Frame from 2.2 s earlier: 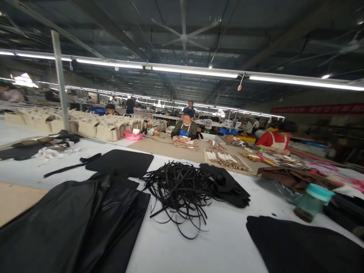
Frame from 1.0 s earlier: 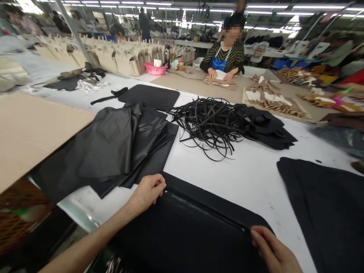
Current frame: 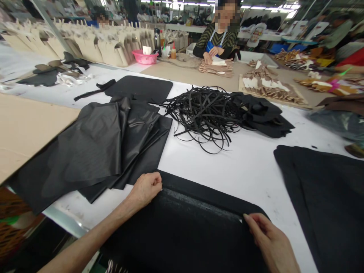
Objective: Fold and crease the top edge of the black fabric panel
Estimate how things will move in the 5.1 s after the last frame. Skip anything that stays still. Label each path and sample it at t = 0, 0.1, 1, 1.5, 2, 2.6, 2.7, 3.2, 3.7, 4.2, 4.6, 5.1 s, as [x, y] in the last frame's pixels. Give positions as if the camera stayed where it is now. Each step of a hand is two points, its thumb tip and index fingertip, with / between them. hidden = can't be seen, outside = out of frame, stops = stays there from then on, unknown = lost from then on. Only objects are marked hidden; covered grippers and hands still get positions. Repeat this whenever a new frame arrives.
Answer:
black fabric panel: [185, 231] [182, 231] [194, 234] [195, 233] [195, 236] [185, 231] [187, 231] [185, 231] [193, 233] [192, 236] [189, 235] [188, 233]
left hand: [159, 184]/[159, 188] [159, 184]/[159, 188] [161, 188]/[165, 187] [155, 194]/[171, 187] [157, 199]/[179, 190] [162, 200]/[183, 191] [159, 199]/[176, 189] [169, 204]/[182, 193] [162, 202]/[176, 194] [144, 196]/[160, 187] [145, 197]/[157, 189] [176, 237]/[196, 229]
right hand: [244, 215]/[245, 225] [244, 215]/[245, 225] [249, 215]/[250, 226] [249, 216]/[251, 228] [247, 216]/[249, 227] [206, 216]/[196, 198] [207, 217]/[198, 198] [202, 214]/[193, 195] [246, 235]/[232, 212] [254, 237]/[242, 216] [256, 232]/[250, 218] [203, 193]/[205, 187]

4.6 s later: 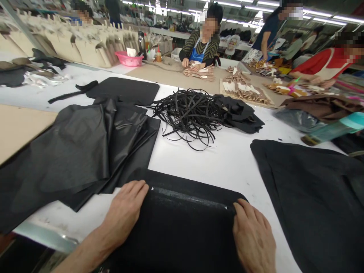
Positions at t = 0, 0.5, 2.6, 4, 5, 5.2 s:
black fabric panel: [182, 227] [181, 226] [183, 211] [180, 233] [183, 238] [181, 237]
left hand: [138, 197]/[150, 188] [169, 233]/[188, 221] [154, 202]/[164, 203] [177, 200]/[179, 205] [165, 210]/[178, 206] [163, 208]/[178, 205]
right hand: [240, 215]/[234, 204] [193, 187]/[195, 182] [223, 215]/[213, 215] [191, 204]/[188, 206] [215, 221]/[208, 211] [227, 224]/[218, 214]

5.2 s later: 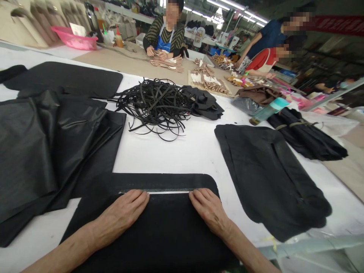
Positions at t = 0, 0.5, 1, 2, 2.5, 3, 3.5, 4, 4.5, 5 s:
black fabric panel: [154, 226] [155, 225] [154, 222] [148, 223] [150, 220] [150, 217] [149, 218] [153, 217] stops
left hand: [133, 205]/[150, 198] [133, 207]/[151, 198] [116, 208]/[132, 199] [123, 191]/[133, 189] [125, 190]/[129, 191] [124, 185]/[130, 185] [126, 183]/[130, 185] stops
right hand: [195, 201]/[188, 194] [205, 202]/[196, 192] [201, 206]/[192, 194] [144, 191]/[140, 192] [143, 190]/[139, 192] [144, 189]/[143, 188] [173, 185]/[171, 188] [175, 182]/[174, 188] stops

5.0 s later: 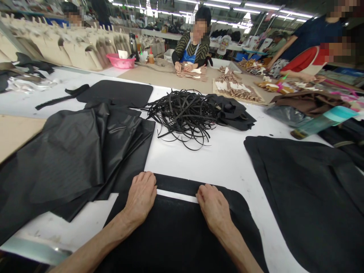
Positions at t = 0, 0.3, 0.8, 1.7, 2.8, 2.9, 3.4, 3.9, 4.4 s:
left hand: [154, 184]/[156, 188] [157, 195]/[164, 194] [161, 204]/[179, 191] [137, 195]/[151, 188] [177, 207]/[188, 197] [178, 207]/[189, 196] [190, 207]/[209, 199] [194, 206]/[217, 199] [186, 208]/[194, 196]
right hand: [201, 192]/[200, 199] [201, 192]/[200, 199] [202, 192]/[201, 199] [201, 193]/[200, 199] [217, 199]/[217, 204] [218, 198]/[217, 204] [219, 199]/[218, 200] [231, 202]/[231, 204] [223, 198]/[229, 206]

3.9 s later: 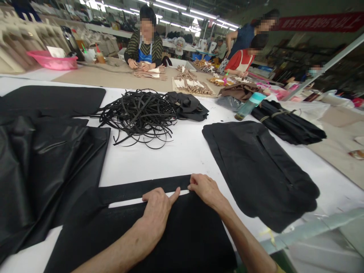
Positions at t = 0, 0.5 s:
black fabric panel: [142, 229] [149, 234]
left hand: [159, 203]/[180, 188] [151, 209]/[159, 193]

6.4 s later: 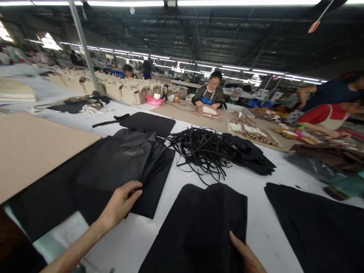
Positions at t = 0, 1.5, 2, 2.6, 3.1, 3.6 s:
black fabric panel: hidden [196, 249] [202, 261] [199, 268] [200, 258] [201, 263]
left hand: [142, 187]/[143, 184] [185, 205]/[177, 223] [156, 198]/[154, 200] [164, 205]/[160, 191] [164, 186]/[160, 192] [166, 186]/[162, 179]

